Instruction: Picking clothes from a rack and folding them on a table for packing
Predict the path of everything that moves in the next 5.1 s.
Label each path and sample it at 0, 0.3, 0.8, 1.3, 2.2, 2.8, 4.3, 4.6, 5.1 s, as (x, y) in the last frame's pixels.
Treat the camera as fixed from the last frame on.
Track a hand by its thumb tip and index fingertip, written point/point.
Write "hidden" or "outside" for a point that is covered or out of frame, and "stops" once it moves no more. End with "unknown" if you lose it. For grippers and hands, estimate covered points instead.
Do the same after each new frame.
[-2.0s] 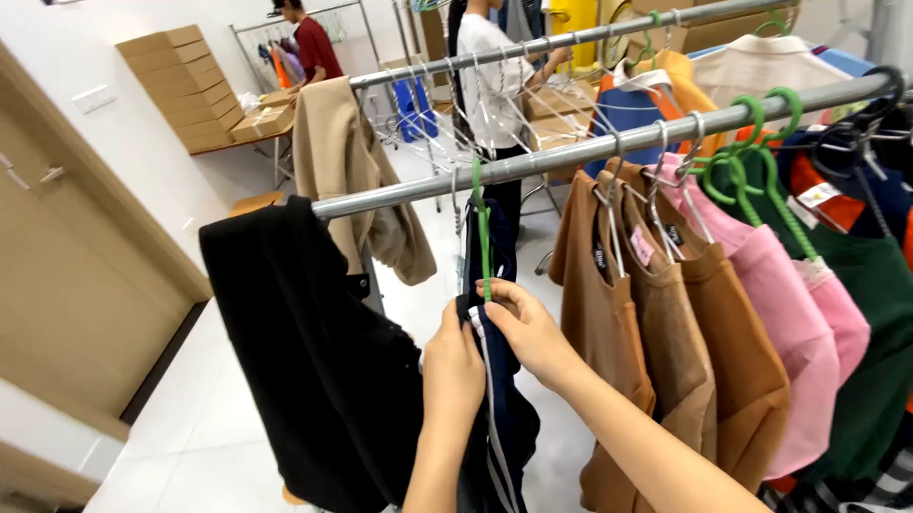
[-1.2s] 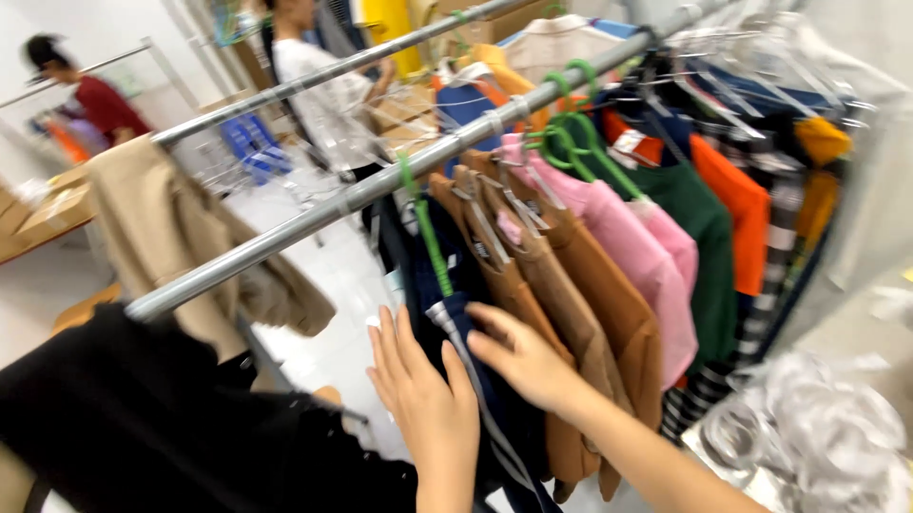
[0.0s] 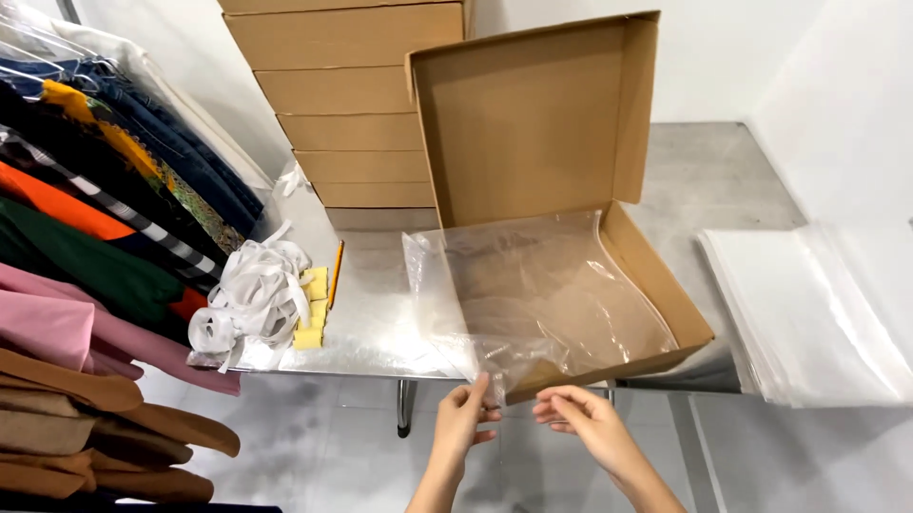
clear plastic bag: (531, 302) (531, 309) (486, 308) (440, 353) (592, 418) (567, 407) (545, 395) (551, 397) (554, 385)
left hand: (484, 373)/(491, 400) (492, 390)/(503, 400) (416, 383)/(437, 378) (309, 465)/(349, 463) (484, 487)/(483, 489) (418, 460)/(413, 449) (382, 480)/(389, 468) (394, 440)/(409, 443) (408, 425)/(404, 441)
right hand: (554, 398)/(537, 400) (558, 426)/(538, 427) (589, 411)/(544, 403) (551, 376)/(542, 375) (685, 457)/(680, 445) (625, 459)/(608, 441) (700, 457)/(688, 457) (690, 466)/(697, 456) (696, 441)/(682, 455)

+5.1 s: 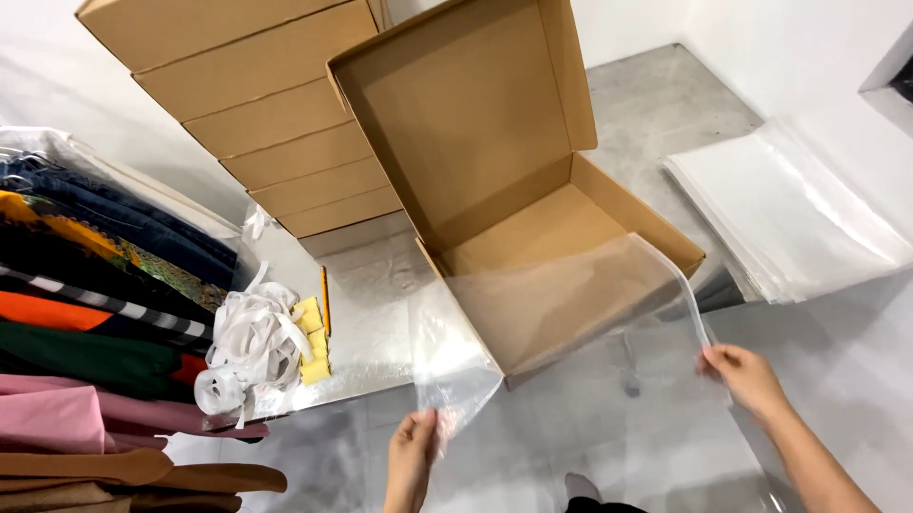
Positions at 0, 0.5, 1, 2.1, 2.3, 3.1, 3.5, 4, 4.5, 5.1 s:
clear plastic bag: (559, 335) (560, 326) (565, 350) (572, 330) (574, 306) (528, 385) (477, 365) (483, 386) (643, 368) (813, 315)
left hand: (431, 412)/(431, 428) (427, 366)/(429, 362) (440, 373)/(426, 358) (367, 293)/(375, 300) (377, 332)/(403, 353) (461, 458)/(463, 453) (425, 465)/(431, 456) (398, 469)/(406, 460) (504, 375)/(512, 388) (716, 231)/(708, 203)
right hand: (706, 348)/(696, 366) (683, 282)/(686, 304) (690, 284)/(683, 293) (729, 287)/(727, 286) (728, 308)/(707, 306) (695, 416)/(701, 408) (610, 338)/(604, 324) (597, 367)/(595, 362) (821, 342)/(811, 345) outside

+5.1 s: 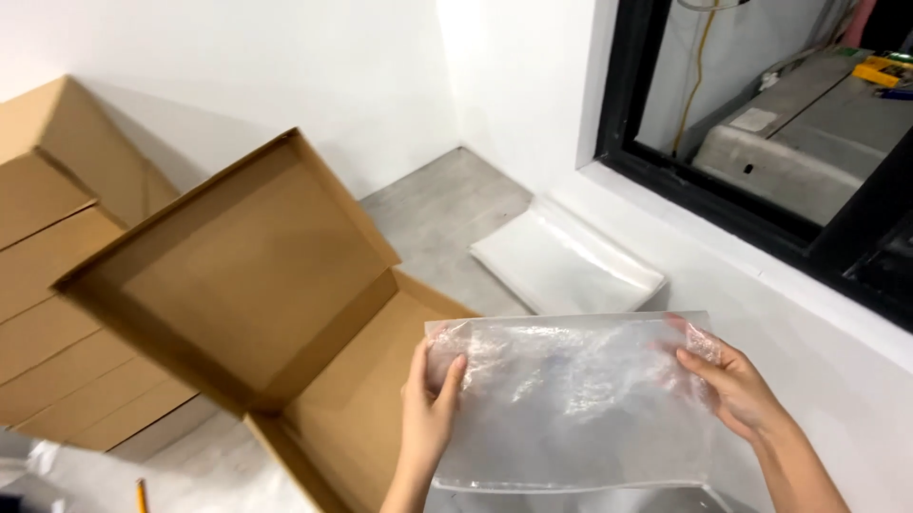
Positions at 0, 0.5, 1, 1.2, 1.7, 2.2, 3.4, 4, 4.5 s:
clear plastic bag: (571, 399) (591, 322) (566, 288) (564, 286) (560, 278) stops
left hand: (462, 359)/(453, 332) (499, 273)/(491, 254) (498, 225)/(505, 223) (500, 219)/(500, 219) (502, 205)/(500, 209) (494, 213)/(495, 217) (580, 261)/(578, 216) (579, 240)/(579, 215) (579, 237)/(577, 201)
right hand: (680, 354)/(670, 318) (687, 328)/(699, 301) (636, 268)/(631, 275) (641, 279)/(635, 277) (645, 267)/(637, 261) (649, 277)/(644, 292) (598, 241)/(603, 217) (563, 263)/(578, 225) (554, 264)/(579, 234)

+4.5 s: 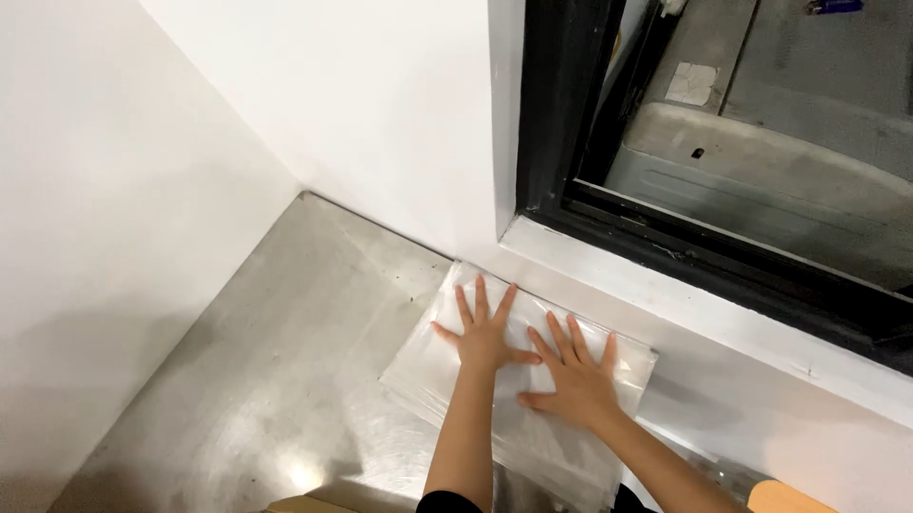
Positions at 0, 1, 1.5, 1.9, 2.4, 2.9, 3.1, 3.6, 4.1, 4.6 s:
brown cardboard mailer box: (307, 506) (307, 506) (307, 506) outside outside outside outside outside outside outside
left hand: (542, 361)/(513, 285) (461, 356)/(451, 324) outside/(382, 507) outside outside outside outside outside outside outside
right hand: (516, 398)/(531, 330) (557, 502)/(570, 389) (559, 498)/(573, 403) (562, 475)/(560, 430) outside outside outside outside outside outside

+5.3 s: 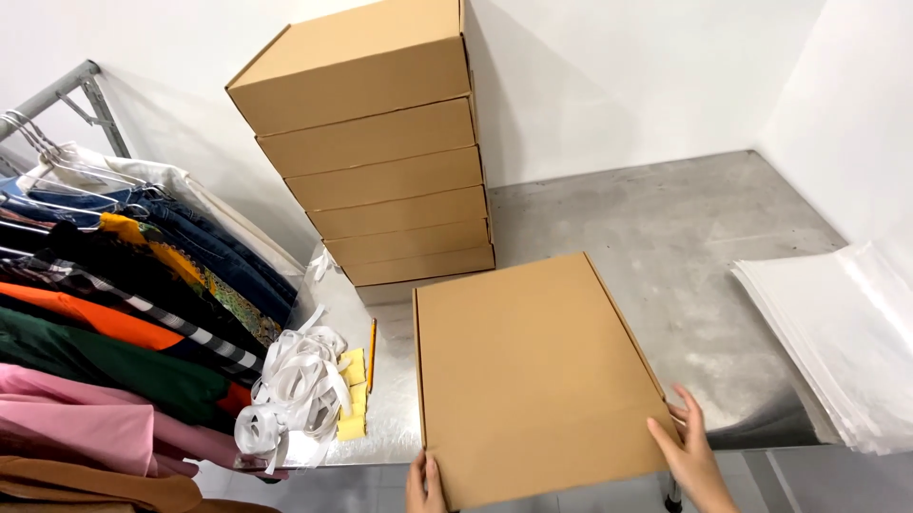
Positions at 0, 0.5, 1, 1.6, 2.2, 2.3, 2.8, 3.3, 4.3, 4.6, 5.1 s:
brown cardboard mailer box: (535, 378) (555, 363) (572, 343) (568, 319) (568, 320) (571, 325) (567, 327) (570, 384) (620, 301) (601, 174) (426, 99)
left hand: (430, 459)/(426, 446) (416, 441)/(433, 422) (401, 405)/(400, 378) (406, 380)/(397, 360) (401, 375)/(384, 343) (393, 380)/(375, 340) (403, 363)/(413, 339) (420, 416)/(432, 397) (446, 356)/(443, 331) (365, 266)/(367, 223) (262, 186)/(230, 172)
right hand: (653, 421)/(673, 386) (739, 368)/(693, 361) (797, 315)/(728, 294) (764, 293)/(744, 268) (769, 290)/(758, 249) (775, 294)/(759, 248) (744, 295)/(714, 281) (726, 375)/(696, 363) (790, 383)/(768, 368) (802, 297)/(773, 266) (580, 157)/(572, 146)

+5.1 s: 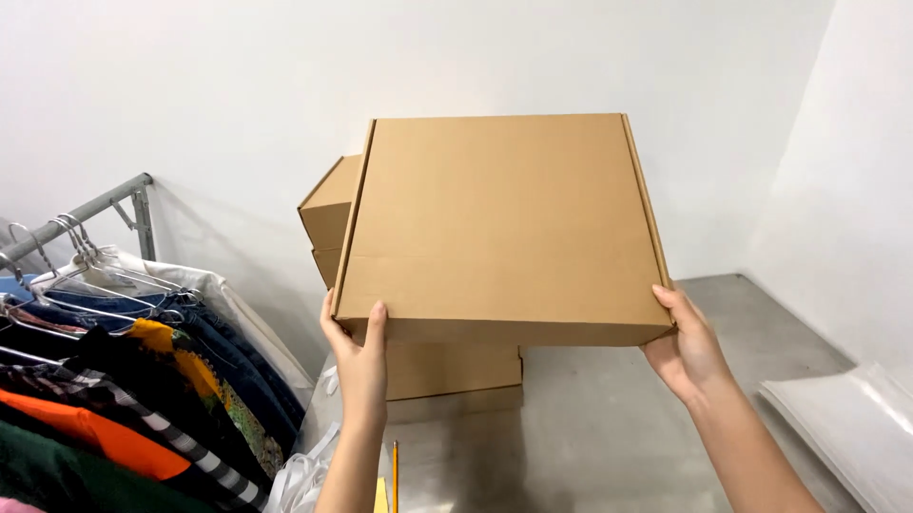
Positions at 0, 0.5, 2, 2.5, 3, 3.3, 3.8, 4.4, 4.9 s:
brown cardboard mailer box: (502, 231) (428, 165) (405, 159) (405, 159) (405, 159) (405, 159) (405, 159) (405, 159) hidden
left hand: (376, 306)/(332, 290) (363, 208)/(312, 171) (479, 208)/(451, 171) (492, 228)/(464, 188) (496, 264)/(467, 223) (485, 371)/(459, 332) outside/(488, 512) outside/(491, 512) outside/(672, 483)
right hand: (657, 288)/(644, 278) (523, 186)/(554, 146) unknown

